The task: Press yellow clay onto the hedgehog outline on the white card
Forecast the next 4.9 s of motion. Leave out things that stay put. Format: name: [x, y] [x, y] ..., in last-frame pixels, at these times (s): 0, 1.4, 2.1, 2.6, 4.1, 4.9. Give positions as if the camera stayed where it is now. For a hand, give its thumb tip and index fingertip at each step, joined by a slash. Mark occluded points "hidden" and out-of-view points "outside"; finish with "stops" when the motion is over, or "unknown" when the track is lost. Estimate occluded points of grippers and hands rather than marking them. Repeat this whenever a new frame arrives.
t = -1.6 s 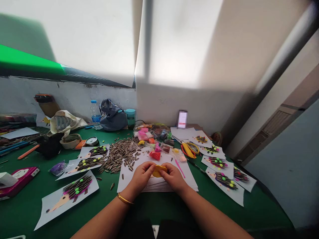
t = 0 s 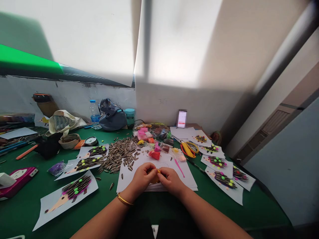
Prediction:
yellow clay piece: [157, 175] [157, 170] [161, 166] [163, 164] [162, 168] [162, 167]
left hand: [158, 170]/[156, 172] [161, 173]/[157, 169] [160, 173]/[159, 165] [155, 181]/[157, 159] [157, 182]/[162, 174] [157, 182]/[162, 173]
right hand: [157, 174]/[157, 180] [158, 173]/[157, 170] [163, 164]/[162, 166] [164, 163]/[161, 160] [169, 161]/[165, 160] [166, 170]/[164, 162]

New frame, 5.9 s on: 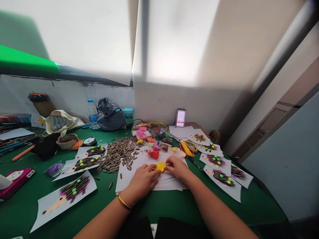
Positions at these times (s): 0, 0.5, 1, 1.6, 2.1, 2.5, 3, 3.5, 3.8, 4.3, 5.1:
left hand: [156, 180]/[162, 173] [156, 181]/[163, 173] [159, 178]/[162, 171] [163, 181]/[166, 172] [156, 175]/[157, 161] stops
right hand: [165, 168]/[166, 165] [165, 167]/[166, 164] [169, 168]/[168, 168] [171, 174]/[165, 170] [170, 175]/[164, 169] [169, 175]/[164, 168] [167, 178]/[161, 173] [164, 180]/[159, 174] [163, 177]/[158, 171] [161, 178]/[155, 173] [160, 176]/[155, 171]

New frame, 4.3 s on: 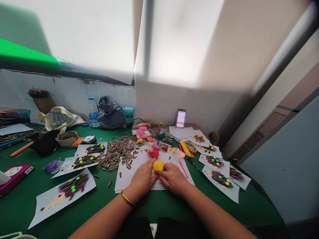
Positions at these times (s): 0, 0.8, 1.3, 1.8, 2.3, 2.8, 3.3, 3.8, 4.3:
right hand: [160, 178]/[155, 172] [160, 175]/[155, 170] [164, 170]/[158, 164] [165, 175]/[160, 171] [169, 170]/[164, 166] [170, 170]/[165, 167] [169, 171]/[164, 168] [167, 172]/[162, 165] [168, 164]/[164, 157]

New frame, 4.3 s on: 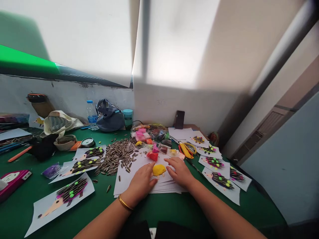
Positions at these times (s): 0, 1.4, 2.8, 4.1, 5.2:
left hand: [154, 179]/[156, 163] [151, 182]/[154, 165] [155, 182]/[154, 162] [155, 183]/[154, 163] [157, 182]/[156, 172]
right hand: [167, 167]/[164, 160] [170, 135]/[168, 133] [162, 177]/[155, 174] [163, 174]/[155, 171] [166, 170]/[160, 167]

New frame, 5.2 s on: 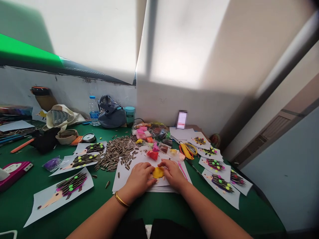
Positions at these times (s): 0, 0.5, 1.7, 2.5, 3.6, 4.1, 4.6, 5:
left hand: [156, 181]/[156, 170] [158, 179]/[156, 170] [157, 181]/[156, 170] [163, 178]/[159, 168] [161, 182]/[159, 163] stops
right hand: [166, 169]/[159, 166] [166, 169]/[160, 165] [168, 168]/[160, 165] [168, 169]/[162, 166] [171, 170]/[165, 167] [169, 172]/[162, 169] [172, 172]/[165, 170] [173, 170]/[166, 170]

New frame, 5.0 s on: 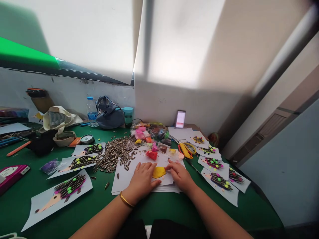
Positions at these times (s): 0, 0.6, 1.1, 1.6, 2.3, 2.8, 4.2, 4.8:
right hand: [172, 170]/[165, 170] [171, 172]/[165, 172] [172, 172]/[166, 174] [172, 172]/[166, 174] [173, 171]/[167, 172] [171, 172]/[164, 171] [167, 171]/[159, 166] [166, 171]/[163, 161]

